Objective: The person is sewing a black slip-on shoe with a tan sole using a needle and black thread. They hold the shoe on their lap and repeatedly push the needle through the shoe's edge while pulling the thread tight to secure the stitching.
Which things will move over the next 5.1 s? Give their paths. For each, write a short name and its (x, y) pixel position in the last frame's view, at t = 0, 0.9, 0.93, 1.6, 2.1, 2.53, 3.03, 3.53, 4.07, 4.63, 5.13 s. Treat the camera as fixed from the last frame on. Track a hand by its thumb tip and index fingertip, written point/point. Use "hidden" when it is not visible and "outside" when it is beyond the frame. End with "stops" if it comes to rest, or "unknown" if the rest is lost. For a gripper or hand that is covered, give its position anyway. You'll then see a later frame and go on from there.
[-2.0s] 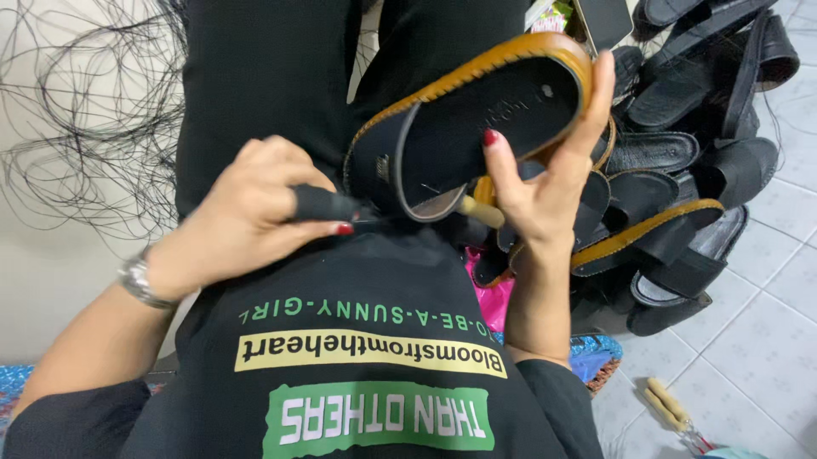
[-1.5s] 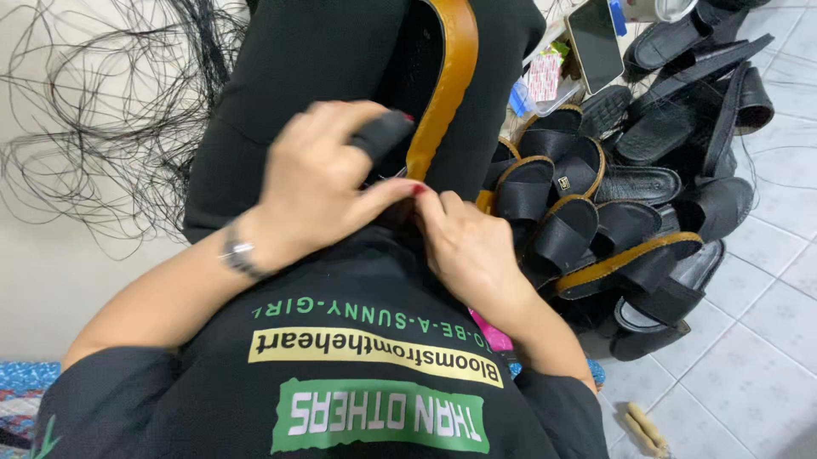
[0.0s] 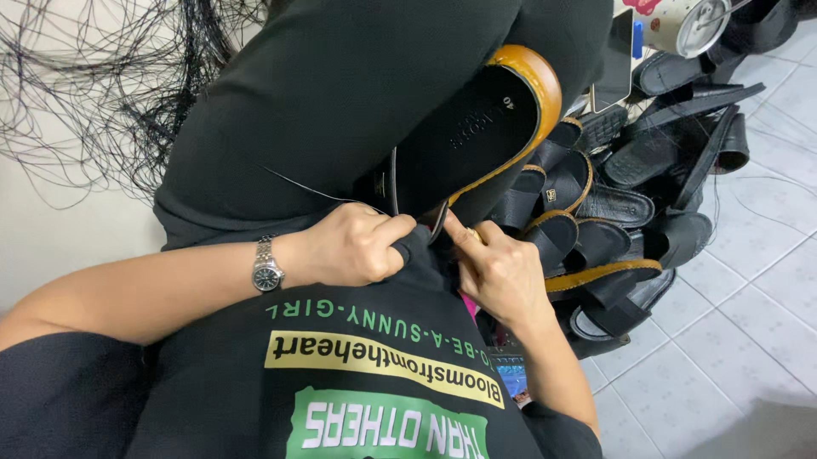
black slip-on shoe with tan sole: (470, 147) (481, 152) (480, 145) (464, 136) (450, 129) (439, 126) stops
wooden-handled sewing needle (awl): (470, 235) (487, 268) (487, 268) (458, 243) (440, 228) (473, 250) (441, 237) (452, 235) (465, 232) (461, 233) (461, 241)
black sewing thread: (319, 193) (307, 195) (303, 189) (413, 226) (412, 206) (411, 190) (395, 187) (383, 188) (451, 220) (316, 159) (304, 156)
left hand: (399, 240)/(382, 251) (371, 232)/(389, 212) (358, 219)/(375, 197) (394, 231)/(398, 215) (379, 206)/(368, 204) (347, 154)/(351, 145) (357, 155)/(366, 150) (198, 120)/(203, 66) (386, 225)/(393, 201) (140, 38)/outside (404, 224)/(364, 223)
right hand: (467, 246)/(440, 215) (493, 209)/(522, 175) (501, 186)/(542, 158) (429, 237)/(433, 238) (458, 264)/(452, 236) (448, 245)/(455, 231) (457, 230)/(450, 209) (714, 284)/(704, 287) (452, 208)/(451, 221) (462, 242)/(449, 213) (464, 249)/(441, 210)

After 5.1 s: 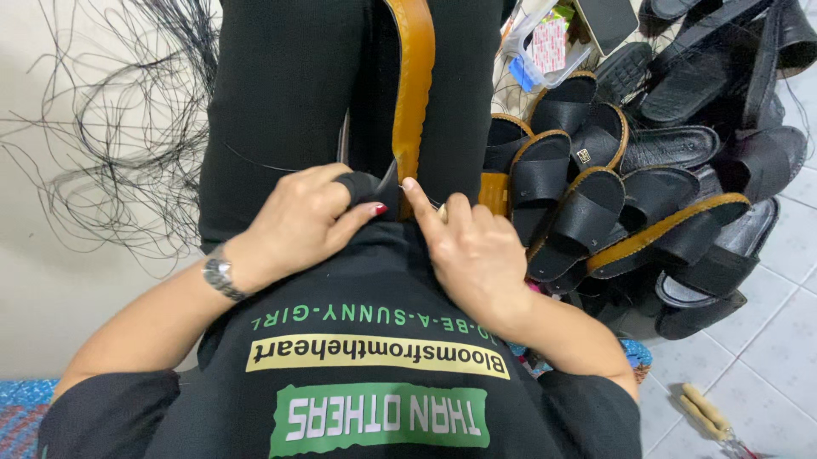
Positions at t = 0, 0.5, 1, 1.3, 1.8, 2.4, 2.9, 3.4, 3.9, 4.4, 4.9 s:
black slip-on shoe with tan sole: (393, 105) (394, 105) (382, 96) (403, 103) (395, 106) (395, 106) (395, 106) (388, 105) (390, 107) (403, 107) (429, 113)
wooden-handled sewing needle (awl): (439, 210) (421, 205) (405, 201) (411, 208) (464, 232) (440, 209) (788, 239) (454, 211) (444, 197) (453, 201) (450, 201)
black sewing thread: (268, 166) (276, 170) (338, 208) (359, 177) (424, 201) (366, 181) (368, 174) (413, 193) (306, 172) (278, 168) (303, 190)
left hand: (378, 207)/(343, 215) (377, 208)/(352, 216) (309, 225)/(342, 210) (351, 183)/(341, 183) (317, 150)/(329, 129) (318, 164)/(319, 146) (315, 194)/(309, 147) (353, 183)/(281, 190) (127, 85)/(83, 124) (375, 212)/(346, 204) (391, 219)/(378, 236)
right hand: (444, 217)/(407, 184) (410, 215)/(398, 186) (405, 224)/(407, 194) (406, 218)/(408, 194) (474, 249)/(459, 237) (451, 191)/(446, 177) (753, 234)/(747, 227) (427, 196)/(432, 205) (442, 201)/(421, 173) (465, 219)/(419, 178) (454, 217)/(414, 190)

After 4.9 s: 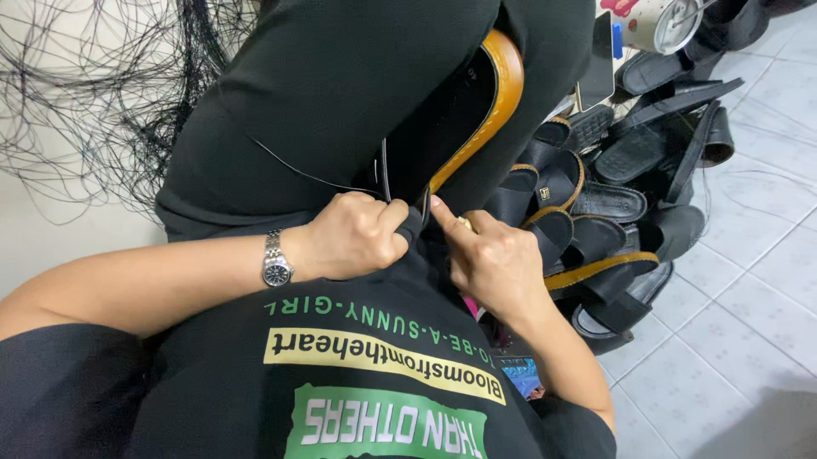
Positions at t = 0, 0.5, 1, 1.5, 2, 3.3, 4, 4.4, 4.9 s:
black slip-on shoe with tan sole: (453, 131) (450, 129) (454, 130) (447, 130) (450, 131) (439, 118) (453, 127) stops
wooden-handled sewing needle (awl): (462, 223) (428, 213) (432, 210) (436, 217) (454, 229) (421, 205) (483, 233) (435, 240) (429, 228)
black sewing thread: (313, 177) (303, 178) (389, 241) hidden hidden (393, 181) (446, 219) (393, 184) (389, 175)
left hand: (400, 227)/(381, 241) (387, 224)/(373, 241) (371, 250)/(392, 240) (385, 205)/(343, 206) (352, 172)/(358, 169) (378, 197)/(382, 190) (374, 177)/(381, 167) (383, 175)/(370, 174) (379, 163)/(367, 166)
right hand: (461, 238)/(430, 204) (432, 222)/(418, 209) (433, 223)/(440, 214) (442, 244)/(436, 208) (465, 246)/(448, 213) (423, 220)/(428, 206) (455, 246)/(454, 242) (449, 241)/(437, 202) (435, 227)/(433, 210)

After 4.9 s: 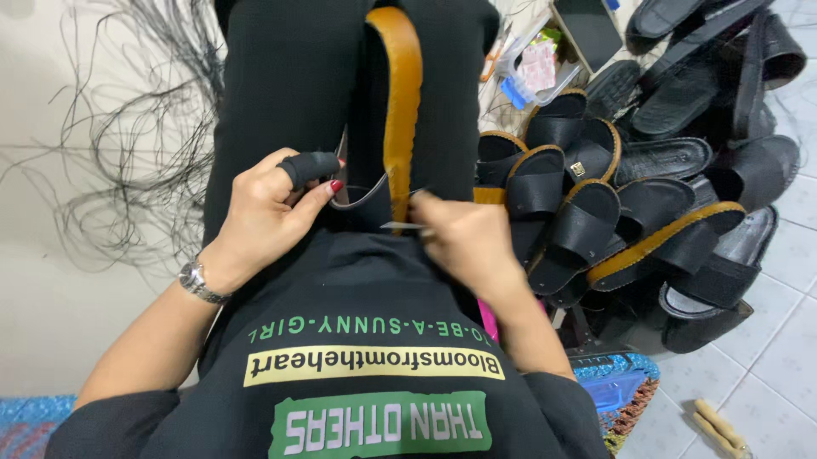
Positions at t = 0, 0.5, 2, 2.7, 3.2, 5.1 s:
wooden-handled sewing needle (awl): (424, 228) (786, 209) (436, 195) (414, 198) (398, 201) (487, 222)
black sewing thread: (361, 187) (359, 196) (302, 184) (278, 180) hidden (338, 183)
left hand: (336, 178)/(326, 183) (212, 174)/(187, 138) (172, 160)/(144, 189) (378, 221)/(345, 229) (314, 232)/(323, 200) (65, 93)/(46, 69)
right hand: (431, 226)/(421, 210) (732, 167)/(762, 138) (440, 209)/(426, 177) (417, 223)/(396, 192) (399, 226)/(404, 206) (465, 203)/(463, 184)

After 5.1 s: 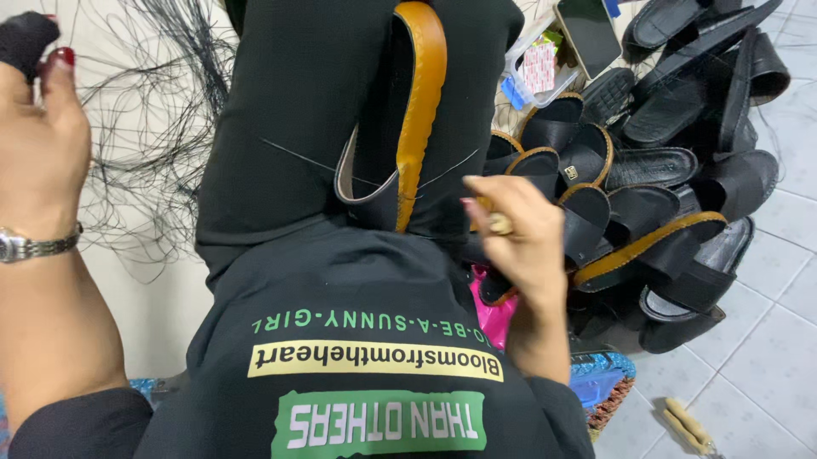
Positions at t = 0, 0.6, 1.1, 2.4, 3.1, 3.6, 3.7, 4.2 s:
black slip-on shoe with tan sole: (398, 117) (398, 117) (398, 117) (402, 120) (425, 119) (411, 122) stops
wooden-handled sewing needle (awl): (494, 222) (457, 199) (738, 237) (451, 200) (449, 203) (418, 199) (425, 196) (418, 198)
black sewing thread: (345, 175) (330, 164) (369, 183) (283, 172) (300, 188) (364, 193) (350, 191) (382, 189)
left hand: (53, 61)/(32, 33) (183, 107)/(170, 92) (266, 187)/(275, 142) (357, 220)/(336, 208) (387, 217)/(373, 238) (316, 207)/(312, 215) (307, 200)/(285, 206) (368, 203)/(357, 204)
right hand: (472, 201)/(472, 183) (477, 165)/(464, 158) (723, 220)/(725, 205) (446, 209)/(417, 189) (454, 215)/(419, 194) (423, 207)/(414, 188) (426, 205)/(423, 193) (426, 213)/(413, 198)

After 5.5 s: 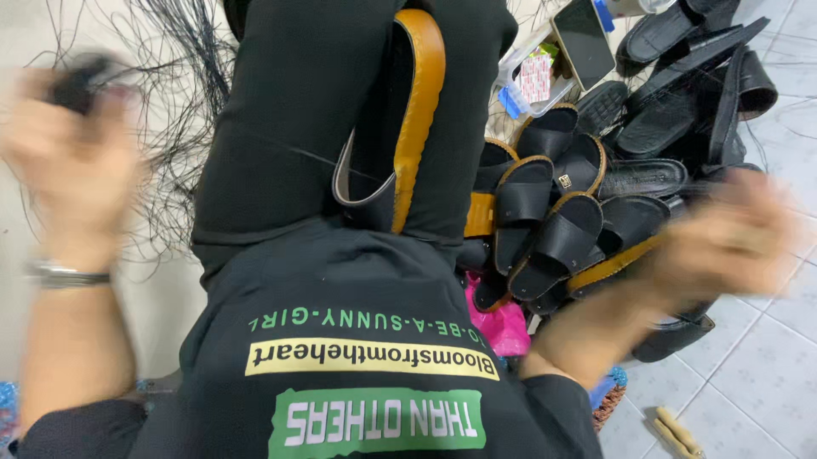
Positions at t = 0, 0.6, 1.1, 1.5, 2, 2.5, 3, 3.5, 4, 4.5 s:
wooden-handled sewing needle (awl): (740, 240) (454, 214) (448, 202) (444, 207) (433, 220) (407, 199) (447, 216) (432, 211) (444, 248) hidden
black sewing thread: (325, 162) (427, 213) (394, 200) (363, 187) (285, 179) (355, 186) (370, 179) (383, 173) (369, 186) (373, 182)
left hand: (165, 117)/(152, 111) (332, 279)/(298, 257) (317, 246)/(266, 257) (331, 188)/(319, 131) (396, 222)/(364, 223) (331, 213)/(323, 206) (367, 197)/(371, 189) (336, 168)/(343, 154) (345, 176)/(343, 176) (152, 131)/(145, 90)
right hand: (713, 195)/(735, 182) (433, 188)/(441, 207) (428, 192)/(429, 191) (439, 213)/(412, 187) (432, 227)/(413, 193) (420, 220)/(412, 202) (455, 240)/(450, 202) (418, 205)/(428, 185) (452, 239)/(439, 224) unknown

